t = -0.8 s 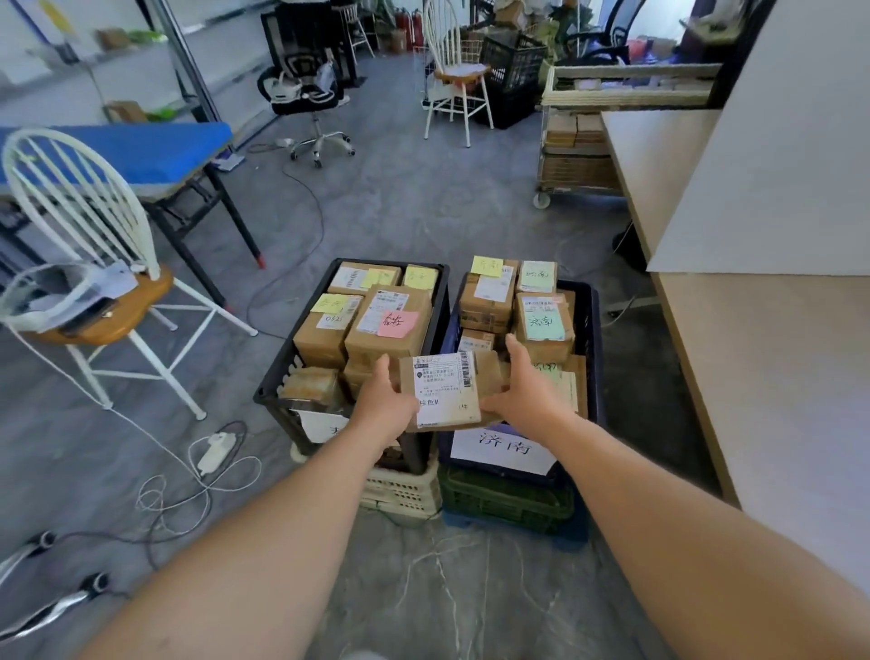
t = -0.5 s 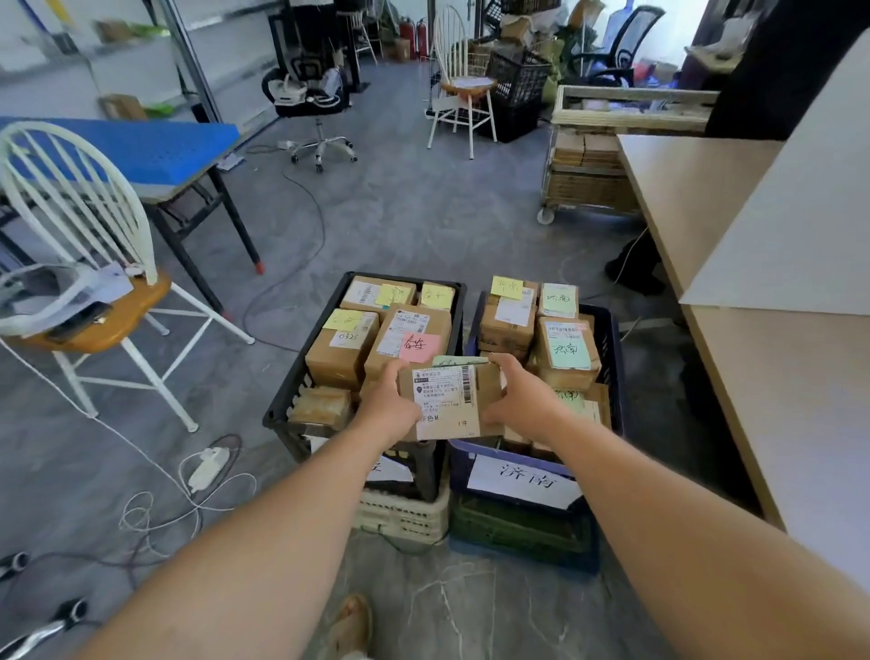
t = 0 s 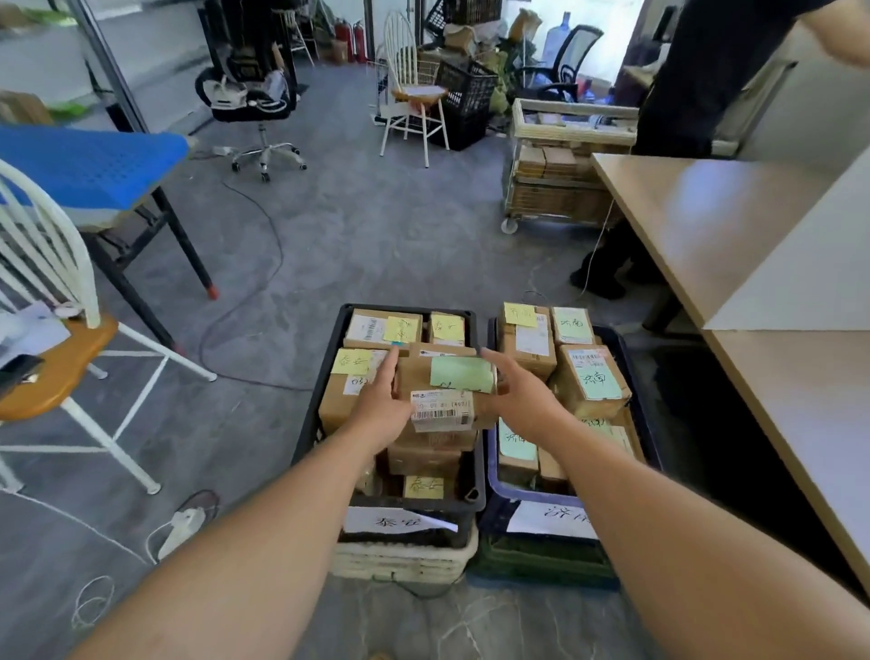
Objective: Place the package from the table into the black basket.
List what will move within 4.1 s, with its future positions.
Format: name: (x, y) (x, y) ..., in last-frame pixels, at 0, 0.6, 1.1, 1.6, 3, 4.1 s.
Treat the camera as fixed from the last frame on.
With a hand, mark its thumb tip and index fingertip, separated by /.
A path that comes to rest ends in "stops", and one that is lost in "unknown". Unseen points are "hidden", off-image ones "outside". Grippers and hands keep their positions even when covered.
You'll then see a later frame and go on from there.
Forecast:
small cardboard package with green note: (444, 389) (440, 370) (413, 433) (414, 456) (418, 465) (420, 460)
large cardboard box with pink note: (432, 442) (432, 442) (432, 442) (432, 442) (432, 442) (412, 376)
left hand: (408, 405)/(397, 342) (430, 386)/(417, 351) (395, 445)/(383, 414) (393, 470)/(383, 440) (394, 472)/(388, 440) (391, 405)/(383, 375)
right hand: (481, 397)/(478, 347) (477, 385)/(474, 356) (445, 447)/(444, 426) (445, 465)/(442, 447) (469, 472)/(464, 463) (430, 412)/(429, 379)

